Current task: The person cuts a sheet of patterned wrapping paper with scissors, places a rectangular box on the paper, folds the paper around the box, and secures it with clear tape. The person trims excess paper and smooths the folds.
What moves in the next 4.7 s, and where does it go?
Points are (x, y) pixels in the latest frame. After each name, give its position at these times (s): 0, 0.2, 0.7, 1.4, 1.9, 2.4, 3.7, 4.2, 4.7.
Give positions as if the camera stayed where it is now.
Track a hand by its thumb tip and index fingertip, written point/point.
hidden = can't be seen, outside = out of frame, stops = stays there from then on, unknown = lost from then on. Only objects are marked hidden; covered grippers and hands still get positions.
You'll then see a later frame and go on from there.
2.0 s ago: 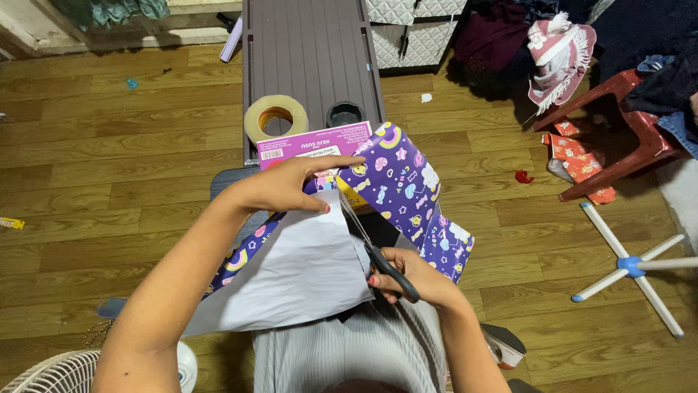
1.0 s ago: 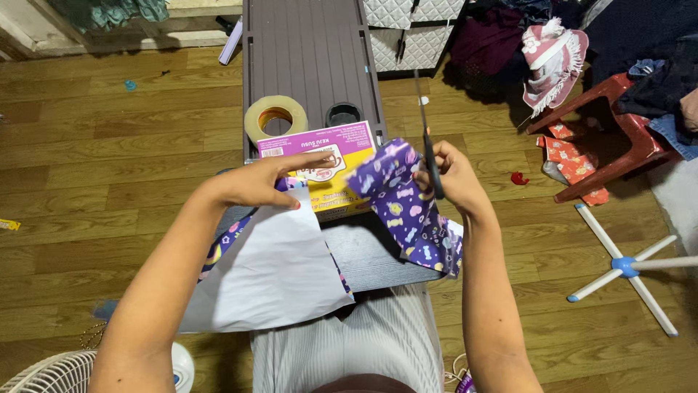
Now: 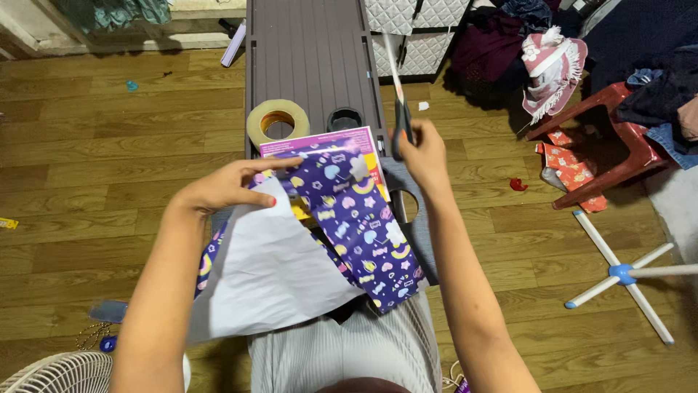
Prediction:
black and orange scissors: (400, 104) (413, 165) (408, 209) (411, 245) stops
small strip of purple wrapping paper: (358, 222) (346, 206) (343, 207) (337, 209) (344, 184) (333, 224) (340, 147) (347, 87) (321, 107)
large sheet of purple wrapping paper: (267, 271) (261, 267) (260, 267) (262, 267) (278, 275) (277, 278) (287, 260) (295, 270) (302, 270)
left hand: (274, 210)/(300, 162) (258, 205)/(280, 156) (254, 201)/(276, 150) (260, 198)/(276, 138) (280, 216)/(302, 163) (284, 221)/(311, 175) (287, 180)/(291, 124) (309, 187)/(307, 167) (312, 190)/(309, 170)
right hand: (392, 132)/(402, 128) (420, 189)/(431, 190) (416, 216)/(425, 217) (361, 182)/(357, 167) (360, 160)/(363, 140) (333, 194)/(332, 155) (374, 144)/(370, 138) (368, 85)/(366, 85) (345, 85)/(363, 84)

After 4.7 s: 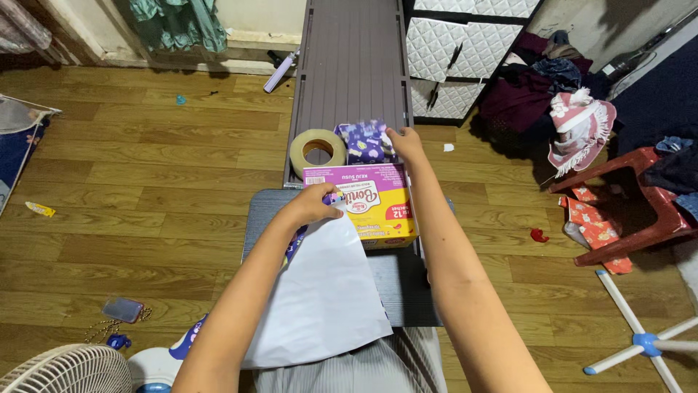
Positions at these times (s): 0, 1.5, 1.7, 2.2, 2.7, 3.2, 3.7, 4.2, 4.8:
small strip of purple wrapping paper: (363, 142) (409, 159) stops
large sheet of purple wrapping paper: (322, 293) (336, 229) (336, 232) (307, 173) (322, 127) (335, 170) (301, 155) (294, 152) (294, 145)
pink and yellow Bonita box: (362, 202) (362, 202) (362, 202) (362, 202) (362, 202) (362, 202) (361, 210) (357, 210) (427, 190)
left hand: (341, 216)/(341, 197) (292, 159)/(268, 135) (294, 185)/(287, 166) (263, 111)/(270, 80) (269, 24)/outside (344, 247)/(347, 218) (324, 193)/(317, 180) (315, 186)/(307, 177) (308, 189)/(303, 173)
right hand: (384, 124)/(400, 124) (416, 205)/(421, 184) (418, 206)/(427, 184) (405, 240)/(411, 208) (429, 157)/(436, 160) (411, 171)/(415, 177) (413, 205)/(397, 208) (404, 202)/(407, 207) (485, 204)/(466, 204)

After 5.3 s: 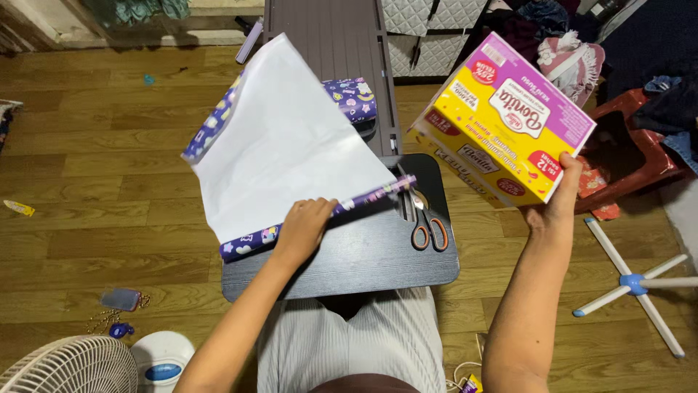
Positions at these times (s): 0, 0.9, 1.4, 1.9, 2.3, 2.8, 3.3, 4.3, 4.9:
large sheet of purple wrapping paper: (284, 158) (333, 143) (332, 154) (331, 161) (329, 159) (329, 157) (327, 155) (327, 163) (326, 162)
pink and yellow Bonita box: (505, 122) (326, 197) (330, 205) (328, 213) stops
left hand: (325, 218)/(335, 203) (342, 285)/(354, 263) (330, 296)/(335, 279) (291, 282)/(295, 277) (217, 227)/(217, 225) (250, 228)/(240, 224) (266, 221)/(267, 216) (275, 221)/(250, 200) (325, 290)/(329, 269)
right hand: (567, 156)/(537, 146) (378, 187)/(378, 189) (381, 199)/(383, 194) (399, 208)/(404, 196) (410, 224)/(418, 215) (398, 217)/(407, 219) (395, 216)/(394, 217) (377, 231)/(394, 206) (334, 264)/(330, 209)

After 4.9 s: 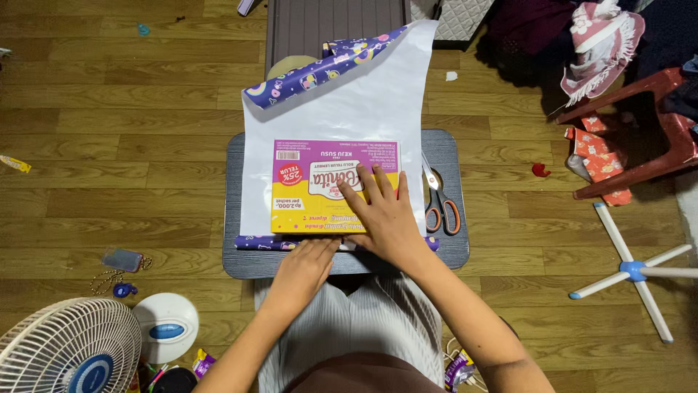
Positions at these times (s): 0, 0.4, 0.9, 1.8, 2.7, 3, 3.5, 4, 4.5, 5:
large sheet of purple wrapping paper: (336, 126) (337, 109) (336, 110) (344, 106) (341, 107) (340, 107) (341, 102) (337, 103) (335, 125) (332, 122)
pink and yellow Bonita box: (336, 187) (335, 165) (334, 165) (333, 155) stops
left hand: (332, 262)/(336, 241) (338, 242)/(339, 231) (330, 275)/(337, 260) (329, 166)/(323, 161) (331, 164)/(325, 155) (333, 165)/(326, 156) (321, 167)/(306, 157) (264, 166)/(257, 163) (350, 236)/(357, 198) (350, 231)/(358, 192)
right hand: (342, 236)/(340, 179) (343, 213)/(340, 158) (348, 218)/(339, 160) (360, 194)/(367, 169) (403, 155)/(413, 153) (376, 139)/(391, 123) (329, 161)/(333, 117) (328, 165)/(328, 124) (339, 170)/(336, 141) (385, 58)/(356, 24)

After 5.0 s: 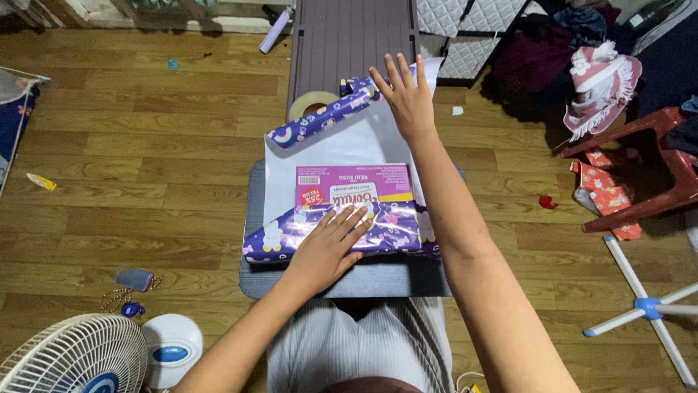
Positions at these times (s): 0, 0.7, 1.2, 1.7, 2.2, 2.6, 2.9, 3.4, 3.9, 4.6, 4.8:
large sheet of purple wrapping paper: (347, 153) (346, 158) (350, 208) (352, 206) (358, 225) (353, 241) (352, 248) (357, 177) (359, 174) (350, 217) (351, 217)
left hand: (361, 257)/(370, 220) (361, 259)/(369, 221) (366, 262)/(365, 226) (366, 261)/(360, 234) (366, 242)/(352, 203) (364, 256)/(349, 231) (339, 248)/(332, 230) (286, 253)/(282, 264) (268, 152)/(273, 159) (274, 223)/(272, 211) (275, 227)/(267, 213)
right hand: (398, 97)/(373, 67) (379, 124)/(381, 116) (382, 236)/(382, 222) (386, 243)/(384, 229) (408, 143)/(410, 133) (399, 145)/(403, 143) (394, 151)/(402, 152) (399, 213)/(401, 199) (401, 217)/(399, 200) (399, 247)/(398, 236) (400, 255)/(396, 242)

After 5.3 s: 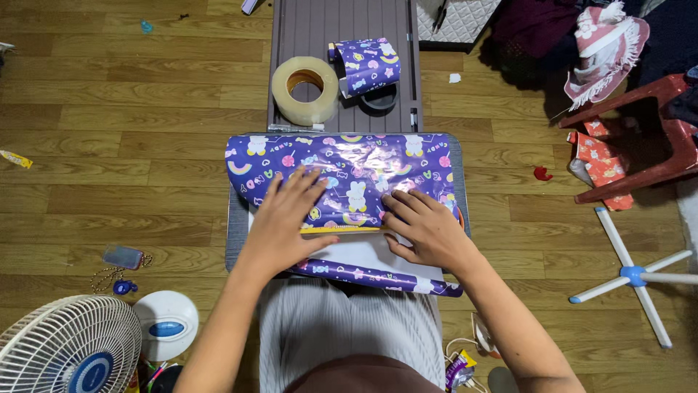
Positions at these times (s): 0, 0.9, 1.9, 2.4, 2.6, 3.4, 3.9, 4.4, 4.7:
large sheet of purple wrapping paper: (344, 191) (344, 187) (345, 188) (343, 171) (342, 172) (343, 172) (347, 163) (340, 156) (347, 156)
pink and yellow Bonita box: (340, 229) (340, 229) (324, 222) (325, 209) (325, 212) (353, 214) (353, 214) hidden hidden
left hand: (332, 241)/(320, 181) (344, 238)/(341, 197) (273, 206)/(278, 199) (278, 193)/(281, 193) (279, 196)/(282, 195) (356, 214)/(343, 154) (362, 201)/(346, 143) (357, 199)/(342, 142) (357, 194)/(341, 139)
right hand: (389, 238)/(386, 214) (352, 241)/(346, 191) (350, 229)/(337, 190) (348, 208)/(336, 169) (349, 208)/(337, 172) (355, 208)/(349, 162) (356, 131)/(358, 130) (296, 102)/(288, 105) (292, 108)/(299, 105)

